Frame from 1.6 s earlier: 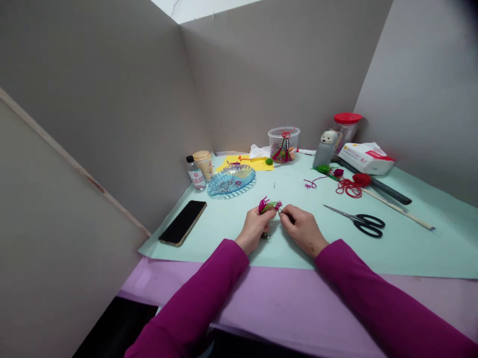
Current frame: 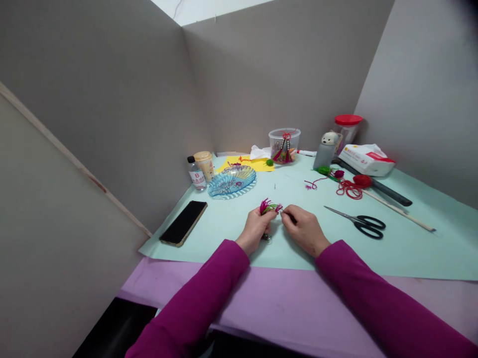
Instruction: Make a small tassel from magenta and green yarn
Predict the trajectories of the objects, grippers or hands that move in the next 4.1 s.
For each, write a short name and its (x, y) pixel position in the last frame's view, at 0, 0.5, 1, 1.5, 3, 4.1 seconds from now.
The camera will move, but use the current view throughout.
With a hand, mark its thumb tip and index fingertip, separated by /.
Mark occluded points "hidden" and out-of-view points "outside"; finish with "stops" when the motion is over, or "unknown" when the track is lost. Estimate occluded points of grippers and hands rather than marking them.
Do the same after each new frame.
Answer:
thin metal needle: (282, 211) (282, 211) (280, 214) (280, 214) (296, 202) (283, 208)
right hand: (286, 214)/(286, 219) (284, 216)/(285, 222) (284, 217)/(284, 222) (283, 217)/(283, 223) (296, 207)/(295, 212) (286, 211)/(285, 216)

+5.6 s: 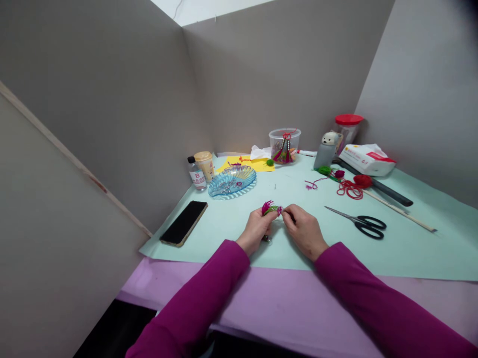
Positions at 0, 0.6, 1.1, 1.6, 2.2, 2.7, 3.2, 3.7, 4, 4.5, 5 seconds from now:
thin metal needle: (283, 209) (285, 205) hidden hidden (294, 202) (295, 202) (279, 212) (280, 212) (280, 212) (285, 206) (281, 211)
right hand: (284, 213)/(284, 218) (286, 210)/(286, 215) (287, 211)/(284, 215) (293, 202)/(294, 207) (287, 206)/(293, 216) (289, 205)/(295, 216) (283, 215)/(280, 219) (283, 216)/(280, 219) (283, 216)/(280, 218) (289, 210)/(287, 214) (284, 215)/(281, 219)

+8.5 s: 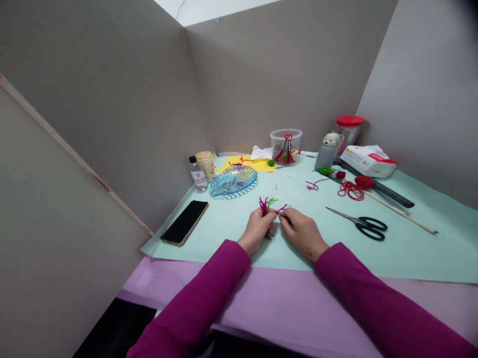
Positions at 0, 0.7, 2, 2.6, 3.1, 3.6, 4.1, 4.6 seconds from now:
thin metal needle: (279, 214) (287, 208) (280, 214) (284, 209) (283, 210) (281, 210) hidden hidden
right hand: (282, 219)/(280, 222) (290, 212)/(288, 215) (283, 218)/(280, 220) (286, 212)/(286, 214) (285, 213)/(284, 215) (283, 213)/(283, 215) (288, 212)/(286, 214) unknown

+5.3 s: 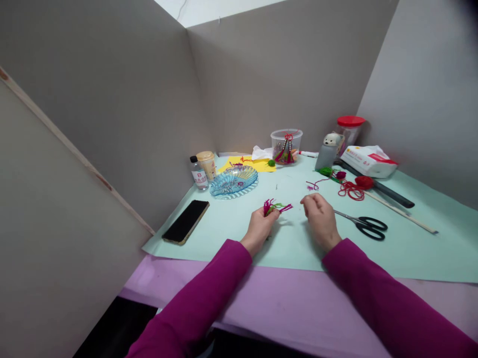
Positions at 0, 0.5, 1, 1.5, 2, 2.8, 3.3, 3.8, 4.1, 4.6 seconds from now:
right hand: (304, 199)/(302, 205) (287, 215)/(284, 219) (286, 215)/(285, 220) (288, 212)/(287, 216) (295, 203)/(296, 208) (297, 203)/(300, 209) (287, 214)/(287, 219) stops

